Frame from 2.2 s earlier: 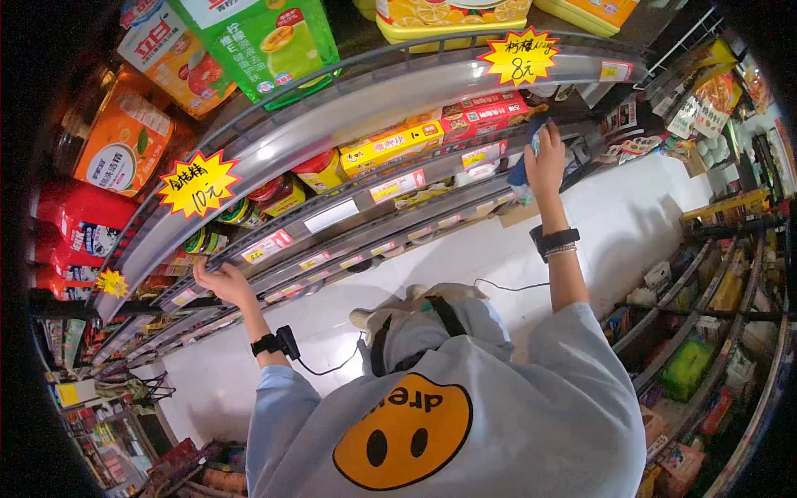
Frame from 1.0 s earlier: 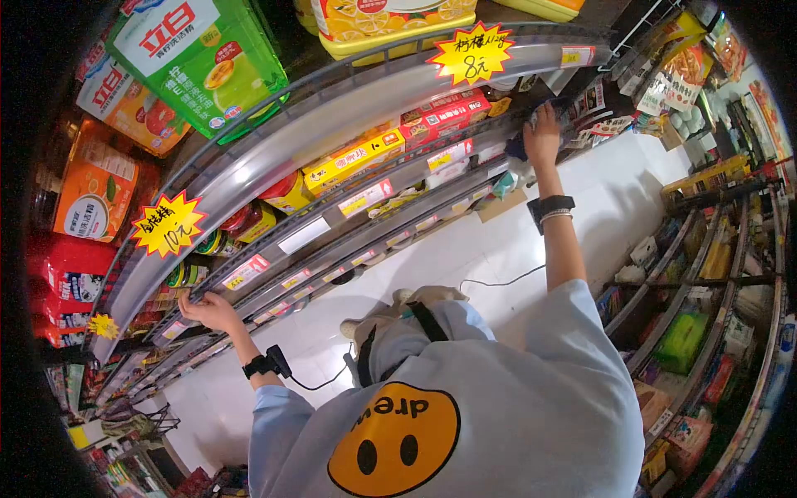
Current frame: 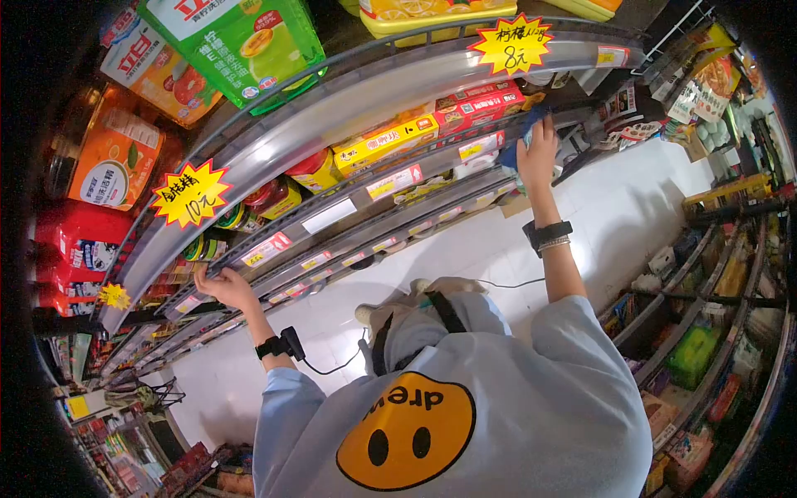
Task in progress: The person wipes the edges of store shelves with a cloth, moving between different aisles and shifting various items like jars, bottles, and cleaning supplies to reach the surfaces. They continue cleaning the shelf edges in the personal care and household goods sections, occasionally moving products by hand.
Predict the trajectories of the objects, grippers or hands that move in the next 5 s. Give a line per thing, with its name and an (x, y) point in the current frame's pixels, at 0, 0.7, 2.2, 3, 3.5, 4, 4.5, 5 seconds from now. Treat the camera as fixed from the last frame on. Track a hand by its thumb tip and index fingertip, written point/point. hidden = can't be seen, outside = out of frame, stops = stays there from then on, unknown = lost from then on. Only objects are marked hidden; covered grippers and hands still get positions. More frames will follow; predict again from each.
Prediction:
blue and pale gray cleaning cloth: (523, 139) (495, 149) (370, 205) (456, 166) (415, 216) (402, 250) (348, 287) (291, 339)
left hand: (219, 270)/(203, 265) (221, 270)/(204, 265) (221, 274)/(204, 265) (222, 274)/(204, 265) (228, 281)/(204, 266) (318, 303)/(308, 290) (356, 312)/(346, 296) (312, 355)/(298, 337)
right hand: (520, 141)/(536, 120) (489, 159)/(502, 136) (372, 218)/(377, 183) (442, 185)/(456, 168) (418, 224)/(423, 194) (405, 245)/(404, 223) (358, 304)/(345, 277) (295, 359)/(277, 327)

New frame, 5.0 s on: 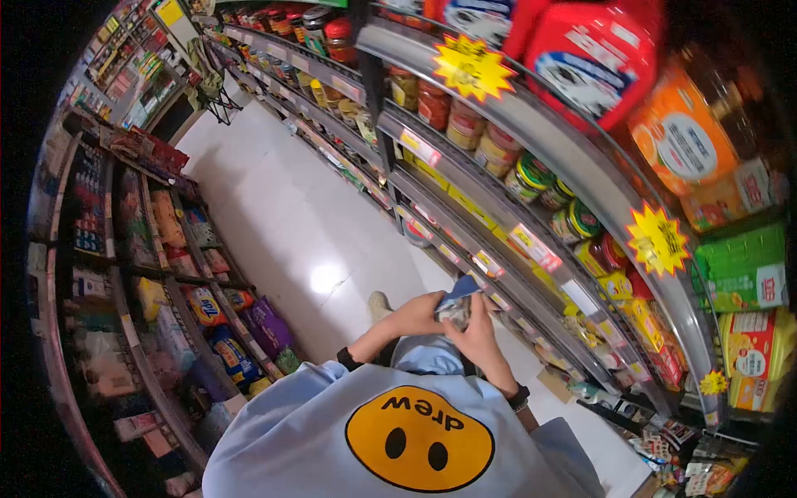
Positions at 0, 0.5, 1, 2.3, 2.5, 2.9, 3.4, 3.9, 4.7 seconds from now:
blue and pale gray cleaning cloth: (457, 301) (320, 254) (319, 210) (289, 89) (271, 76) (259, 78) (270, 44) (283, 51) (290, 62)
left hand: (448, 328)/(451, 301) (314, 269)/(320, 252) (286, 234)/(289, 218) (265, 86)/(279, 66) (263, 85)/(279, 67) (255, 79)/(267, 69) (271, 53)/(274, 41) stops
right hand: (445, 319)/(471, 287) (325, 279)/(335, 238) (317, 222)/(329, 189) (288, 86)/(311, 80) (261, 83)/(292, 71) (252, 83)/(273, 73) (268, 50)/(273, 37) (284, 55)/(289, 41) (293, 64)/(296, 53)

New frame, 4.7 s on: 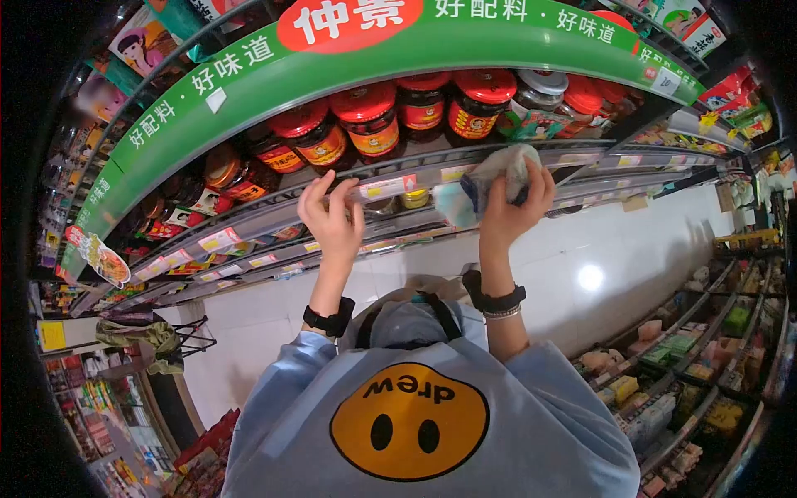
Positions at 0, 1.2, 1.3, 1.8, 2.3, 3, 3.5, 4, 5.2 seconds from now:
blue and pale gray cleaning cloth: (498, 181) (555, 179) (559, 178) (536, 186) (431, 207) (448, 207) (440, 207) (403, 266) (627, 328)
left hand: (347, 200)/(351, 182) (346, 200)/(351, 182) (345, 201)/(351, 182) (347, 199)/(351, 182) (346, 198)/(351, 182) (344, 203)/(351, 182) (345, 213)/(352, 184) (342, 196)/(344, 178) (655, 293)/(667, 284)
right hand: (499, 180)/(525, 161) (565, 170)/(583, 158) (575, 169)/(592, 159) (534, 181)/(559, 167) (431, 210)/(438, 181) (457, 204)/(479, 179) (436, 208)/(459, 179) (398, 291)/(395, 273) (634, 327)/(641, 325)

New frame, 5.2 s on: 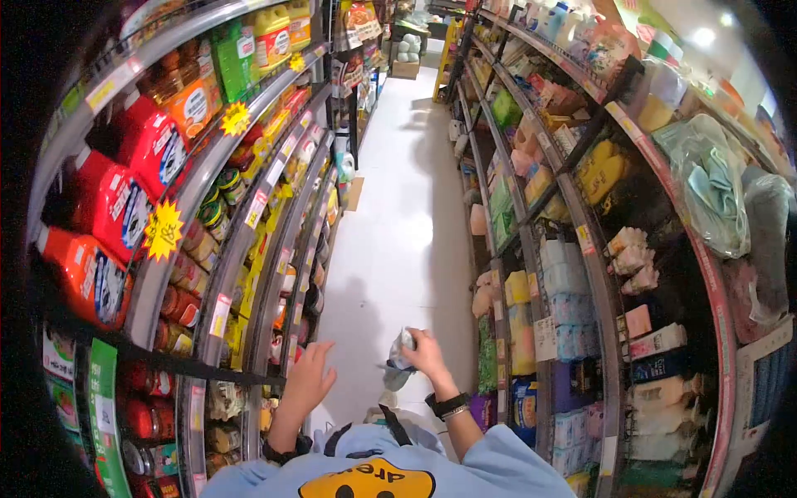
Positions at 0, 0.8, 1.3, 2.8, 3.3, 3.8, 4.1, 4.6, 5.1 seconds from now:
blue and pale gray cleaning cloth: (400, 357) (548, 351) (596, 327) (604, 332) (601, 296) (612, 335) (599, 309) (606, 308) (610, 309)
left hand: (335, 370)/(332, 346) (452, 294)/(460, 290) (457, 266)/(466, 264) (568, 317)/(569, 319) (551, 309)/(552, 313) (554, 312)/(555, 320) (550, 313)/(553, 323) (558, 309)/(559, 316) (562, 300)/(565, 306)
right hand: (403, 348)/(408, 331) (562, 354)/(577, 355) (598, 333)/(615, 332) (595, 333)/(611, 341) (591, 298)/(605, 305) (605, 333)/(616, 344) (590, 307)/(604, 316) (599, 313)/(611, 321) (605, 310)/(618, 318)

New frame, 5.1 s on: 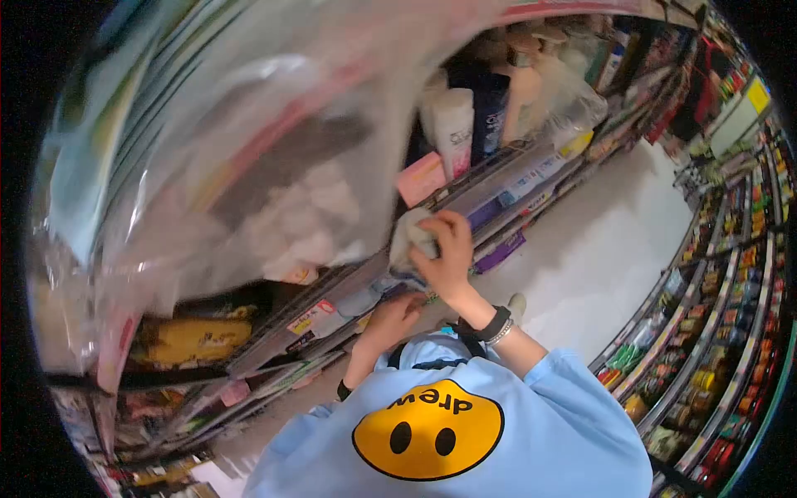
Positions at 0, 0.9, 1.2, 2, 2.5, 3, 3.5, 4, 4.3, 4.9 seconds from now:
blue and pale gray cleaning cloth: (412, 242) (382, 262) (350, 291) (298, 362) (272, 342) (235, 380) (246, 366) (260, 359) (242, 378) (314, 347)
left hand: (418, 309)/(418, 296) (384, 341)/(379, 326) (371, 356)/(363, 342) (315, 373)/(278, 371) (284, 345)/(262, 352) (240, 381)/(228, 391) (259, 367)/(238, 377) (272, 361)/(250, 368) (250, 377)/(236, 387) (326, 355)/(299, 350)
right hand: (415, 246)/(424, 221) (390, 258)/(385, 241) (355, 292)/(337, 280) (333, 375)/(301, 358) (375, 341)/(371, 346) (371, 326)/(367, 331) (365, 324)/(359, 329) (363, 344)/(360, 348) (363, 335)/(359, 339) (364, 338)/(348, 321)

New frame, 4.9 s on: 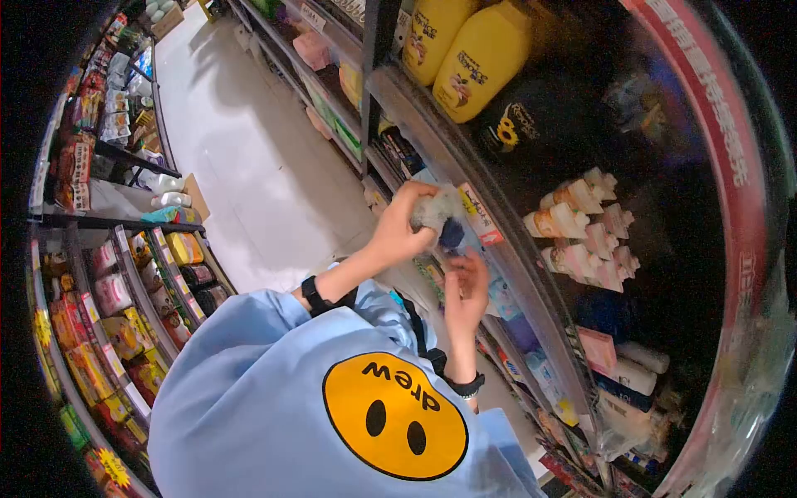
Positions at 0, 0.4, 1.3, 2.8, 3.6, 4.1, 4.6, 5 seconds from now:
blue and pale gray cleaning cloth: (438, 215) (480, 307) (493, 253) (451, 166) outside (316, 10) (307, 2) outside
left hand: (427, 229)/(432, 193) (450, 315)/(467, 287) (317, 241)/(326, 230) (271, 17)/(283, 6) outside stops
right hand: (448, 275)/(465, 253) (470, 318)/(505, 295) (476, 253)/(500, 233) (456, 155)/(466, 159) (294, 4)/outside (308, 20)/outside (302, 11)/outside outside

